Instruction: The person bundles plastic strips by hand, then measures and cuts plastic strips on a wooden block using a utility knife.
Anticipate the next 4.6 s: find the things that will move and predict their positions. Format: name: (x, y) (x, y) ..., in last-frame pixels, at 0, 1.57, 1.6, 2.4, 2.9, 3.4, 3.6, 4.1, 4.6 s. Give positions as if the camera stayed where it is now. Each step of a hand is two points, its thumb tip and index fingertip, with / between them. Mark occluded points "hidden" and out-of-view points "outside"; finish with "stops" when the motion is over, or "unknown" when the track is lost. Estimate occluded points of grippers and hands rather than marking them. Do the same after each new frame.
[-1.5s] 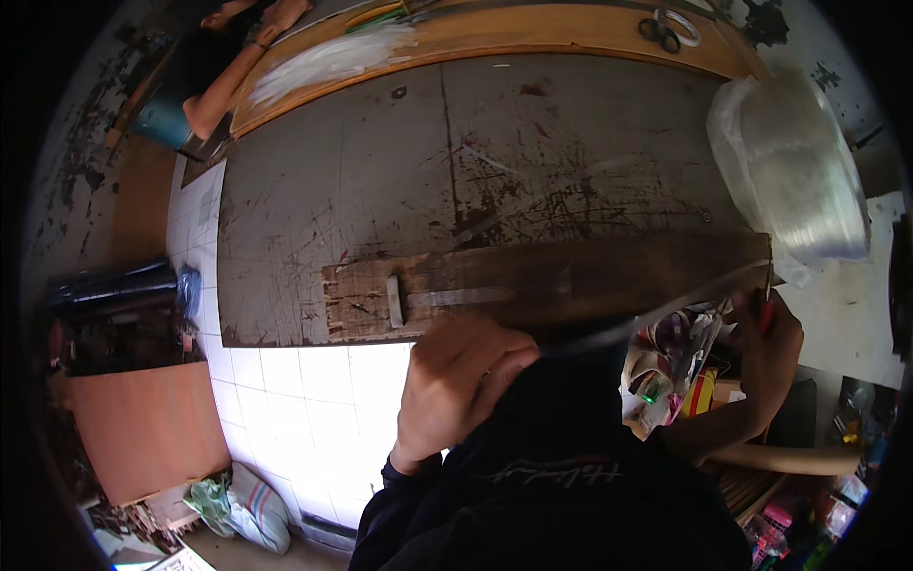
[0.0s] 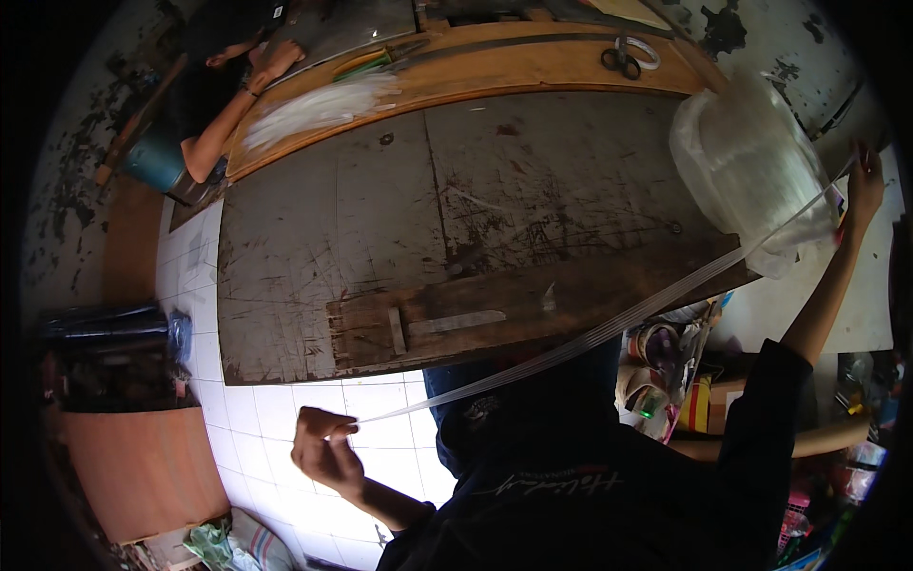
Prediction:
red and black utility knife: (842, 226) (500, 327) (500, 326) (472, 322) (488, 310) (691, 273) (739, 262) stops
bundle of clear plastic strips: (613, 327) (445, 332) (446, 331) (443, 329) (457, 330) (548, 317) (565, 313) stops
left hand: (334, 423)/(338, 423) (388, 341)/(383, 339) (390, 341)/(384, 338) (400, 344)/(396, 336) (425, 355)/(430, 343) (400, 350)/(420, 345) (394, 349)/(411, 345) (397, 354)/(406, 345) (419, 364)/(415, 344)
right hand: (855, 148)/(862, 138) (470, 337)/(478, 331) (470, 335)/(478, 328) (454, 335)/(463, 323) (466, 327)/(487, 312) (681, 288)/(690, 278) (712, 285)/(721, 279) (711, 276)/(724, 269) (717, 272)/(725, 268)

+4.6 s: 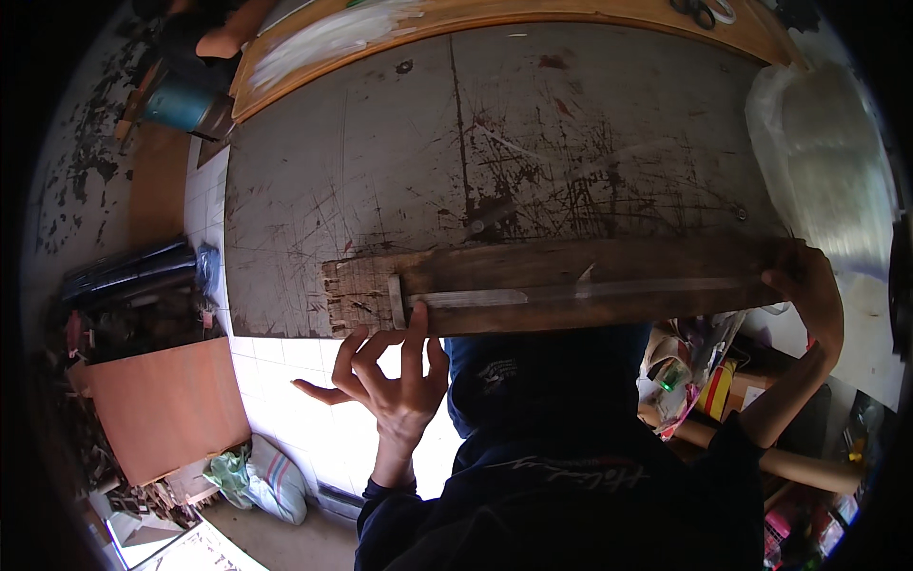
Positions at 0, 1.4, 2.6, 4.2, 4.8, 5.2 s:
red and black utility knife: (796, 266) (710, 403) (695, 352) (674, 364) (708, 344) (719, 291)
bundle of clear plastic strips: (592, 290) (581, 300) (560, 298) (569, 315) (552, 303) (551, 297)
left hand: (424, 332)/(419, 312) (651, 321)/(677, 294) (657, 317)/(676, 288) (666, 313)/(677, 307) (649, 309)/(684, 280) (654, 299)/(688, 256)
right hand: (771, 275)/(781, 274) (687, 414)/(709, 366) (678, 374)/(701, 357) (655, 386)/(685, 362) (697, 366)/(715, 353) (693, 307)/(722, 268)

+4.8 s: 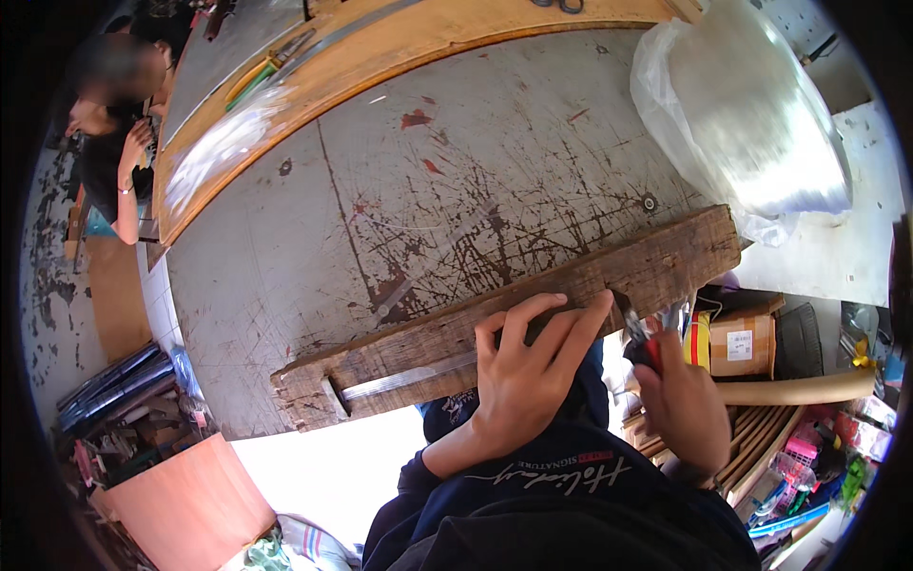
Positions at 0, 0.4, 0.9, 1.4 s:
red and black utility knife: (646, 345) (640, 298) (640, 320) (646, 216)
bundle of clear plastic strips: (471, 360) (469, 354) (438, 369) (500, 253)
left hand: (571, 335)/(598, 300) (573, 324)/(592, 281) (558, 350)/(554, 341) (404, 301)/(413, 273)
right hand: (638, 371)/(657, 351) (617, 319)/(636, 277) (602, 340)/(612, 321) (588, 232)/(593, 222)

